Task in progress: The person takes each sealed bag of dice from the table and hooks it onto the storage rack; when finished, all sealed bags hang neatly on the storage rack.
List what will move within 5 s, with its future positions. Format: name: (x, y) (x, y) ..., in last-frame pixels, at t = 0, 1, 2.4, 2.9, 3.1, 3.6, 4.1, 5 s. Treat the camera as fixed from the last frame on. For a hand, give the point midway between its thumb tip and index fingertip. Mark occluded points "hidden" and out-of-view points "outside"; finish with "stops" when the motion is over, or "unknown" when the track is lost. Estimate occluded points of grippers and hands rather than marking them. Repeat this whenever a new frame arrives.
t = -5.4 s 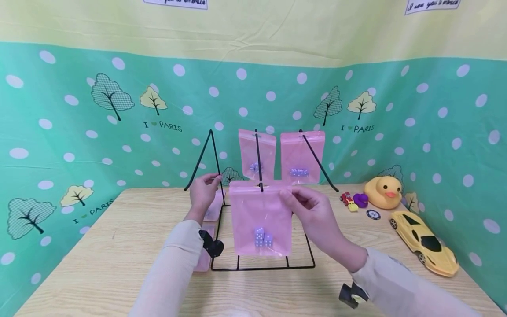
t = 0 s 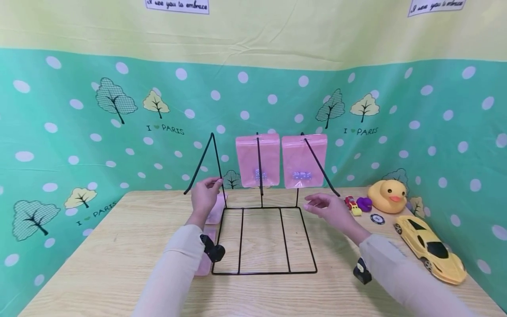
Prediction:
pink sealed bag of dice: (204, 260) (204, 260) (204, 260) (204, 260) (204, 260) (204, 260) (204, 260) (192, 247)
left hand: (218, 180) (218, 180) (216, 180) (205, 185) (195, 191) (180, 218) (182, 234) (183, 236)
right hand: (304, 204) (297, 202) stops

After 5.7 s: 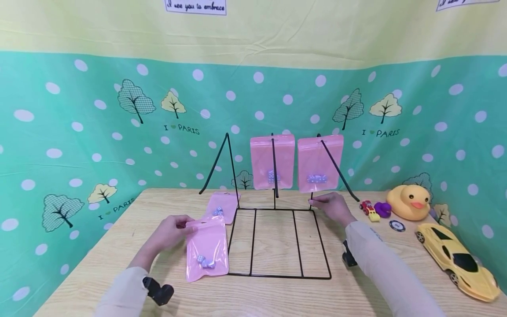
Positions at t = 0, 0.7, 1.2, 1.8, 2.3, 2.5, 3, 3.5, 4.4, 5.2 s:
pink sealed bag of dice: (208, 249) (207, 246) (207, 240) (207, 237) (206, 230) (205, 230) (211, 217) (215, 202) (222, 180) (226, 167)
left hand: (192, 230) (193, 222) (191, 218) (185, 209) (184, 199) (183, 197) (190, 190) (194, 180) (203, 158) (209, 145)

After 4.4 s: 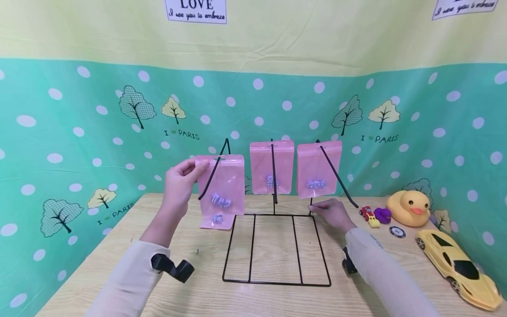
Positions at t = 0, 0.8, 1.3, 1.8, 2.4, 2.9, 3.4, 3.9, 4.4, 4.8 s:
pink sealed bag of dice: (221, 185) (226, 171) (227, 168) stops
pink sealed bag of dice: (218, 219) (218, 219) (218, 219) (218, 219) (218, 219) (218, 219) (218, 219) (218, 219) (223, 210) (220, 208)
left hand: (203, 162) (209, 149) (210, 145) (205, 144) (189, 168) (199, 193) (205, 203) (207, 207) (208, 208) (205, 205)

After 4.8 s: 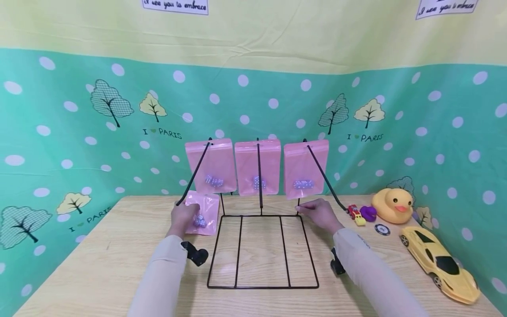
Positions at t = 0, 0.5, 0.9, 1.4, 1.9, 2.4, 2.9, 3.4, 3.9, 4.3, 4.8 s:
pink sealed bag of dice: (202, 214) (200, 217) (198, 220) (196, 222) (191, 225) (183, 230) (183, 237) (175, 248) (173, 242) (176, 240) (183, 233)
left hand: (189, 207) (185, 203) (184, 202) (184, 202) (178, 204) (174, 206) (173, 214) (157, 220) (152, 211) (155, 210) (162, 206)

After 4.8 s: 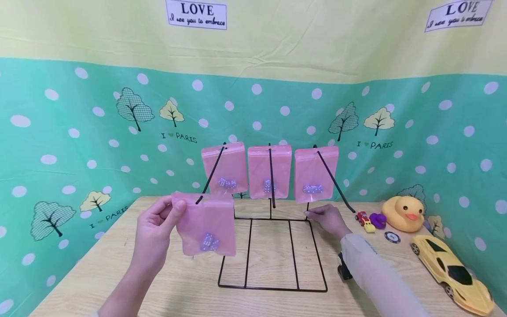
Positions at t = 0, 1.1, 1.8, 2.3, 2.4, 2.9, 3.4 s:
pink sealed bag of dice: (205, 225) (215, 197) (221, 182) (222, 177) (223, 175) (224, 172) (224, 170)
left hand: (182, 203) (194, 179) (200, 166) (203, 161) (203, 160) (205, 156) (204, 154)

